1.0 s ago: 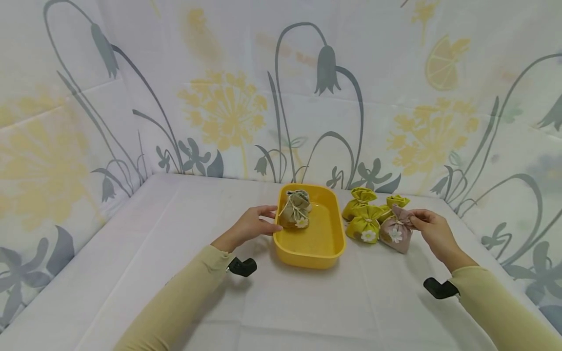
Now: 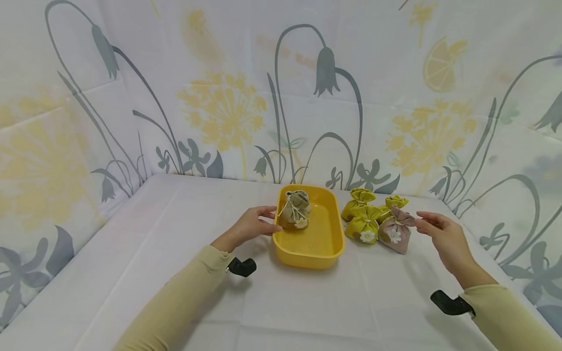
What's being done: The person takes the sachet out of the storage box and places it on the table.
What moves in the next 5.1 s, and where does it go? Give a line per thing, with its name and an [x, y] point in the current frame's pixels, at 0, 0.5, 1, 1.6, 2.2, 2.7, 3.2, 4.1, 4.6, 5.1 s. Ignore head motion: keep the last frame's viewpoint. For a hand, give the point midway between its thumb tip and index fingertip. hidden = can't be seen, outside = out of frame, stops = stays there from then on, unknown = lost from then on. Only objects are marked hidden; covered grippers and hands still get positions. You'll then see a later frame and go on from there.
olive-gray sachet with white flower: [294, 213] [294, 213] [294, 213] [294, 213] [294, 213] [294, 213] [292, 212] [298, 217] [313, 220] [339, 222]
right hand: [415, 215] [397, 212] [378, 206] [355, 198] [330, 193] [311, 196] [303, 201] [311, 201] [330, 204] [357, 205]

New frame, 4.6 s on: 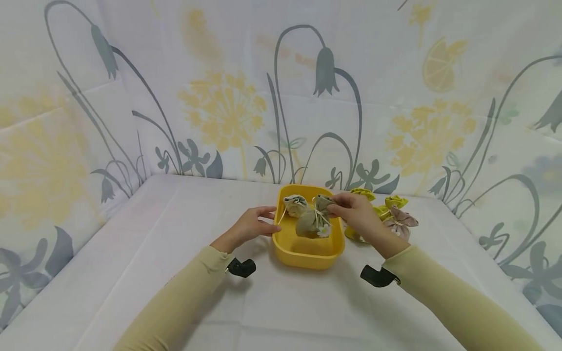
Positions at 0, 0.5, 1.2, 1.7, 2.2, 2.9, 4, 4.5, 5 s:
olive-gray sachet with white flower: [313, 220] [338, 222] [372, 234] [370, 244] [369, 245] [361, 248] stops
right hand: [330, 204] [356, 205] [391, 218] [389, 229] [384, 229] [382, 214] [337, 198] [322, 192] [311, 191]

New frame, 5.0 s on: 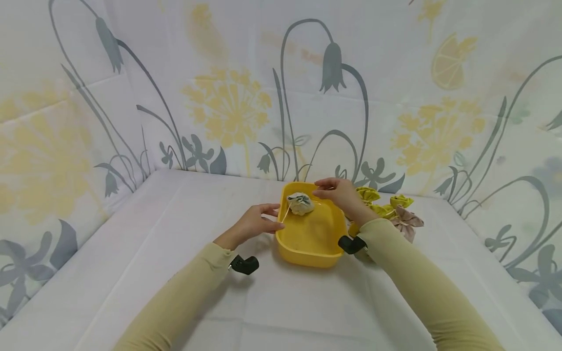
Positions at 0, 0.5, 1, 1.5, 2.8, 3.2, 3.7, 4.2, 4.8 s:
pale blue-white sachet with white flower: [300, 204] [300, 204] [298, 206] [300, 203] [323, 215] [343, 222] [378, 238] [412, 248] [420, 249]
right hand: [315, 189] [305, 196] [300, 203] [306, 195] [335, 196] [356, 203] [391, 215] [422, 227] [435, 228]

